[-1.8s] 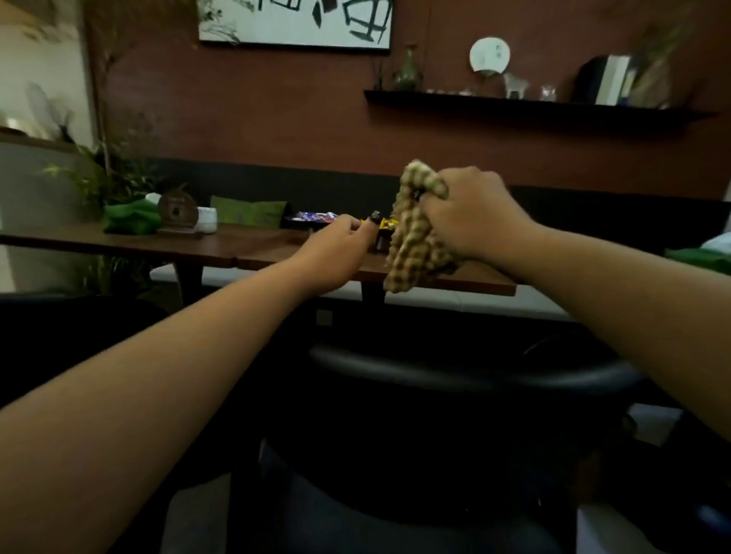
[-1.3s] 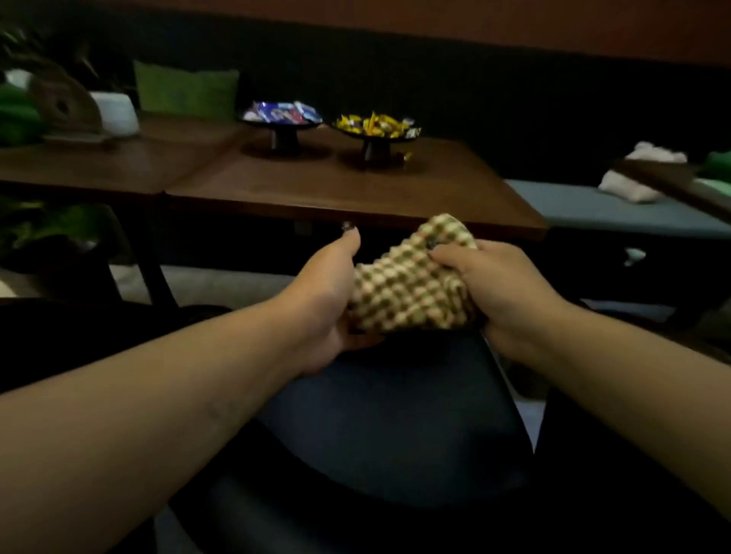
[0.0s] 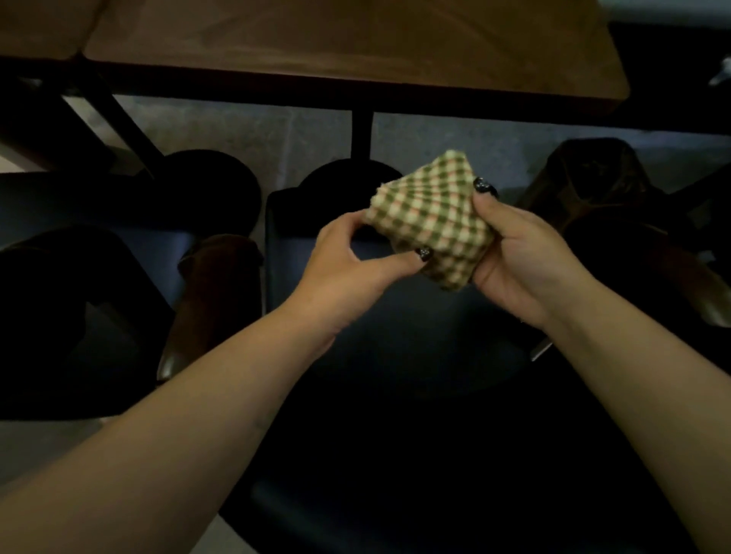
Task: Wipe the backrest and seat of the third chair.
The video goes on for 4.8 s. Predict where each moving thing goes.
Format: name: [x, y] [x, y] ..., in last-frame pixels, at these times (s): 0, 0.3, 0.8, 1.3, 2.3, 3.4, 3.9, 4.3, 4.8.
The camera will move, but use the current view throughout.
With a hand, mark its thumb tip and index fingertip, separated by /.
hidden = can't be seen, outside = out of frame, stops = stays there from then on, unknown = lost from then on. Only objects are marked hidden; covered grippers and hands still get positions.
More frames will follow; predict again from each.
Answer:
green checkered cloth: [434, 217] [422, 271] [390, 293] [319, 335] [254, 345] [317, 365] [335, 372] [382, 391] [387, 389]
left hand: [426, 252]/[386, 212] [407, 247]/[399, 240] [335, 228]/[326, 211] [239, 285]/[224, 294] [236, 281]/[221, 296] [238, 279]/[215, 291] [253, 281]/[239, 227] [312, 363]/[317, 358] [304, 363]/[315, 359]
right hand: [469, 193]/[439, 192] [446, 221]/[470, 186] [404, 306]/[417, 296] [327, 327]/[308, 330] [264, 363]/[258, 394] [327, 357]/[342, 384] [339, 365]/[354, 382] [395, 383]/[416, 406] [415, 390]/[420, 405]

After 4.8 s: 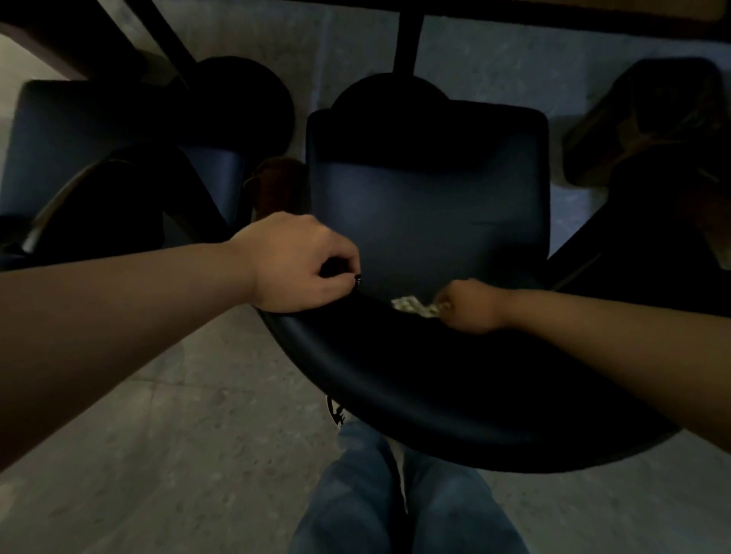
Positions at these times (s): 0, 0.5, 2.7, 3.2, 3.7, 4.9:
green checkered cloth: [417, 306] [392, 301] [505, 310] [526, 329] [487, 314] [418, 303]
left hand: [360, 275]/[364, 274] [353, 282]/[363, 275] [341, 271]/[350, 264] unknown
right hand: [442, 309]/[445, 322] [406, 303]/[394, 305] [504, 307]/[507, 312] [547, 327]/[519, 331] [491, 307]/[484, 313] [420, 299]/[432, 317]

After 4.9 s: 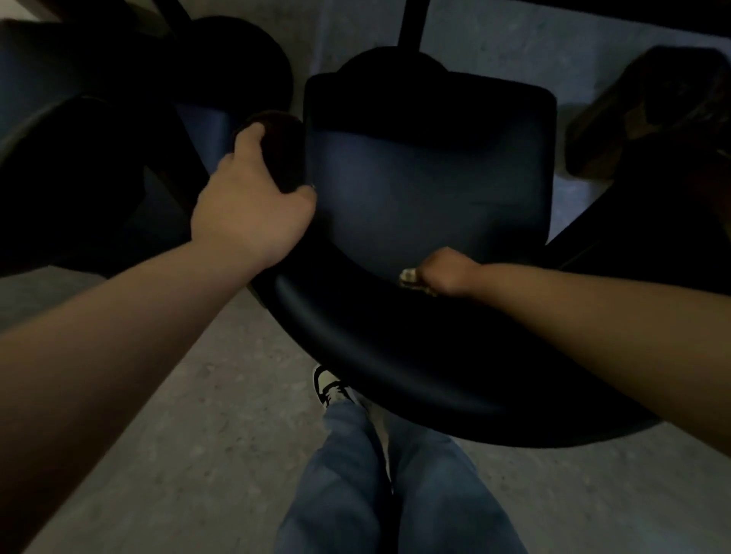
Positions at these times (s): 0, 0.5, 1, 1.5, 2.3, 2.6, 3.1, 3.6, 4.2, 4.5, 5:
green checkered cloth: [412, 279] [375, 271] [323, 261] [311, 222] [309, 209] [304, 170] [310, 257] [401, 300] [637, 265] outside outside
black padded chair with wooden armrests: [423, 234] [423, 234] [423, 234] [423, 234] [423, 234] [423, 234] [423, 234] [423, 234] [423, 234] [423, 234] [440, 227]
left hand: [309, 182]/[255, 116] [300, 176]/[255, 113] [276, 158]/[261, 117] [251, 151]/[242, 130] [243, 155]/[257, 144] [247, 161]/[256, 145] [248, 157]/[246, 139] [272, 165]/[261, 157] [399, 212]/[343, 134] [560, 265]/[480, 225] [587, 249]/[537, 248]
right hand: [415, 274]/[426, 294] [386, 268]/[367, 266] [336, 301]/[298, 264] [320, 224]/[299, 227] [302, 139]/[291, 160] [300, 179]/[294, 192] [323, 235]/[317, 268] [420, 312]/[405, 294] [669, 292]/[641, 262] outside [710, 244]/outside

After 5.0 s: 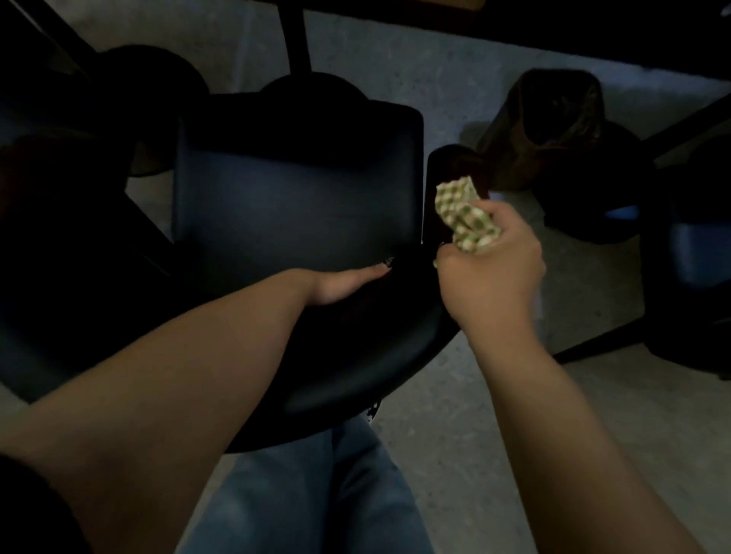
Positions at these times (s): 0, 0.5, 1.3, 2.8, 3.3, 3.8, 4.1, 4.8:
green checkered cloth: [466, 215] [525, 342] [508, 267] [442, 254] [439, 220] [353, 209] [301, 202] [174, 185]
black padded chair with wooden armrests: [297, 240] [315, 309] [302, 287] stops
left hand: [391, 256]/[375, 257] [434, 355]/[407, 345] [397, 370]/[383, 375] [335, 318]/[348, 235] [337, 319]/[349, 236] [333, 319]/[350, 236] [287, 293]/[318, 239] [126, 212]/[138, 210]
right hand: [451, 245]/[462, 200] [505, 371]/[518, 329] [506, 287]/[507, 281] [442, 245]/[433, 248] [441, 197]/[437, 203] [410, 173]/[418, 191] [345, 164]/[361, 176] [166, 183]/[185, 185]

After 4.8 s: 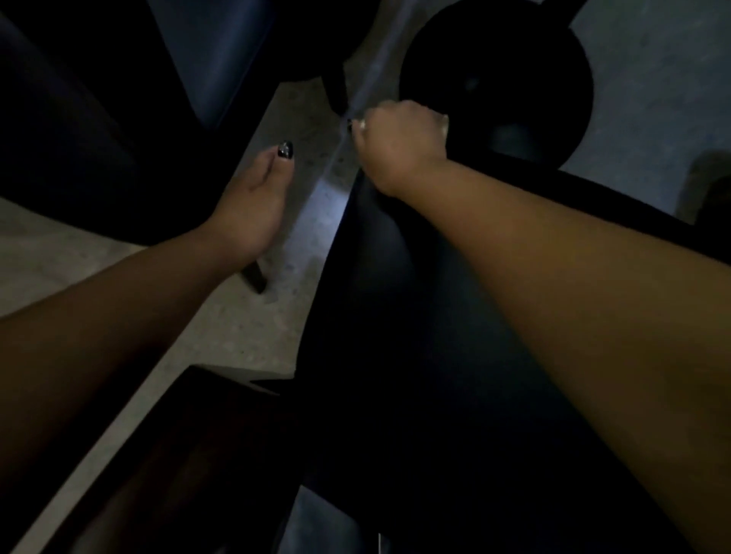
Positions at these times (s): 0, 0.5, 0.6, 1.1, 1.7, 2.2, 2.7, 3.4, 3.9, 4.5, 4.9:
green checkered cloth: [361, 123] [335, 265] [330, 283] [425, 151] [571, 199] outside outside [513, 225] [370, 250] [386, 290] [428, 246]
left hand: [287, 151]/[296, 149] [274, 137]/[256, 124] [284, 141]/[266, 131] [325, 121]/[332, 128] [443, 272]/[412, 145] [501, 318]/[532, 187] [524, 316]/[561, 203] [375, 159]/[382, 168] [334, 153]/[370, 187] [362, 205]/[353, 166] [359, 205]/[360, 143]
right hand: [357, 117]/[372, 127] [287, 308]/[297, 303] [267, 324]/[291, 332] [381, 176]/[383, 145] [527, 217]/[535, 171] [697, 286]/[709, 251] [730, 302]/outside [491, 273]/[475, 229] [354, 284]/[338, 245] [388, 334]/[366, 318] [421, 297]/[399, 263]

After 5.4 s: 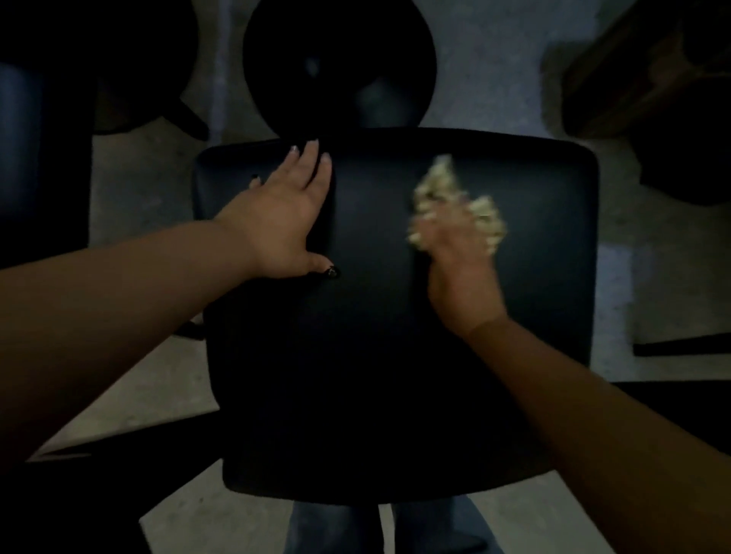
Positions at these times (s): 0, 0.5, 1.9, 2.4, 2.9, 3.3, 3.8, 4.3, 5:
green checkered cloth: [455, 211] [529, 202] [493, 276] [548, 421] [529, 466] [313, 485] [559, 401] [592, 366] [450, 294]
left hand: [333, 270]/[326, 152] [389, 292]/[417, 183] [389, 295]/[427, 188] [353, 293]/[461, 262] [347, 290]/[457, 264] [348, 293]/[459, 264] [351, 293]/[459, 262] [351, 290]/[459, 261] [357, 291]/[454, 224]
right hand: [444, 249]/[423, 219] [511, 242]/[501, 198] [455, 311]/[462, 272] [506, 409]/[550, 398] [472, 440]/[532, 450] [314, 440]/[320, 452] [497, 409]/[546, 385] [546, 377]/[599, 349] [413, 323]/[428, 281]

